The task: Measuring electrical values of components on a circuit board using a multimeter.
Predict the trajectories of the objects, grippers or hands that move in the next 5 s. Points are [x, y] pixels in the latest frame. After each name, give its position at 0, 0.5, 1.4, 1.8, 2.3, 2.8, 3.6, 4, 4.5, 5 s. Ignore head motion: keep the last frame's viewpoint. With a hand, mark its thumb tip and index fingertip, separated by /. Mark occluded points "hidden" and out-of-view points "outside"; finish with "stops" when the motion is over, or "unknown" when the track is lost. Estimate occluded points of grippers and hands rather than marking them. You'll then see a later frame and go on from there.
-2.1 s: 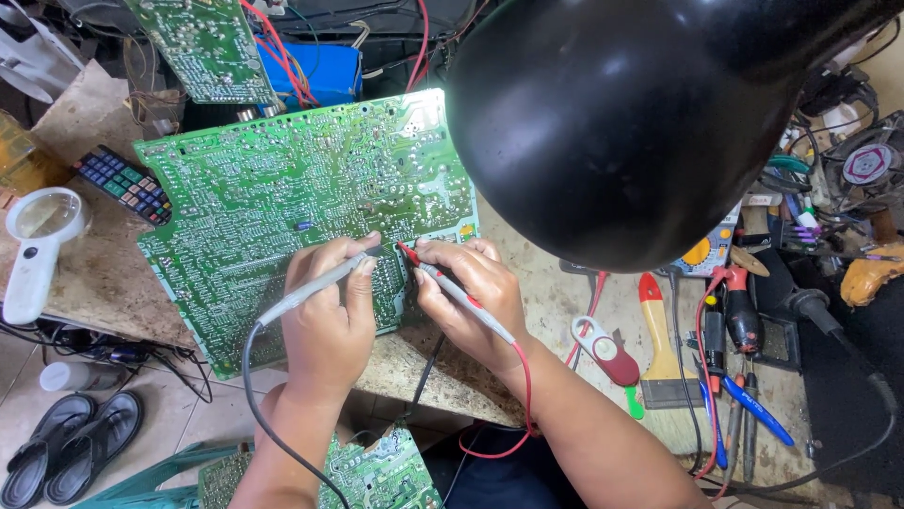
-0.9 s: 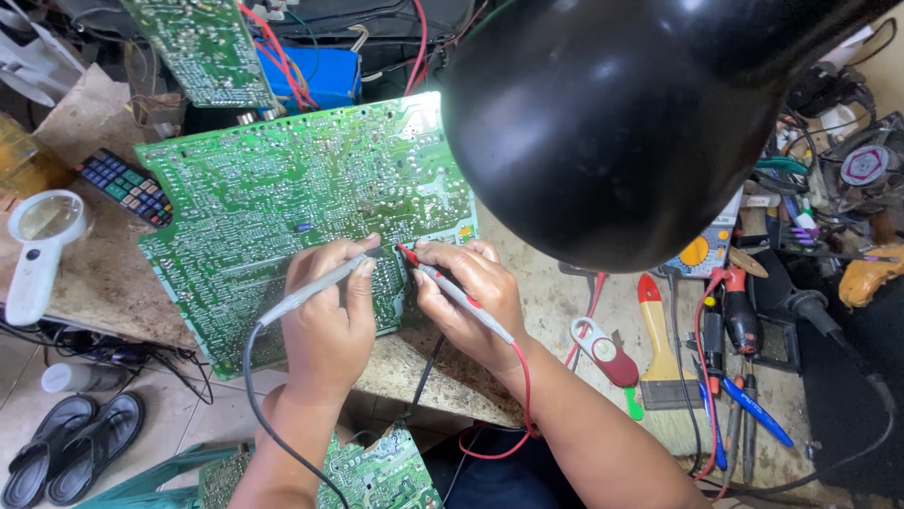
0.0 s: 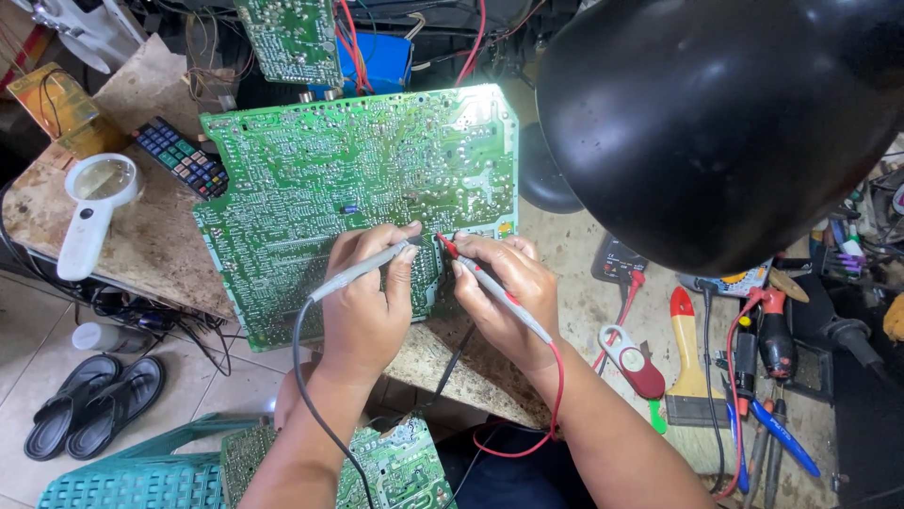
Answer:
gray multimeter probe with black tip and lead: [363, 267] [365, 266] [362, 268] [366, 267] [355, 265] [383, 262] [390, 259] stops
left hand: [410, 245]/[408, 239] [411, 244]/[409, 239] [410, 244]/[408, 241] [408, 246]/[406, 240] [403, 241]/[405, 237] [429, 240]/[423, 230] [433, 237]/[427, 229] stops

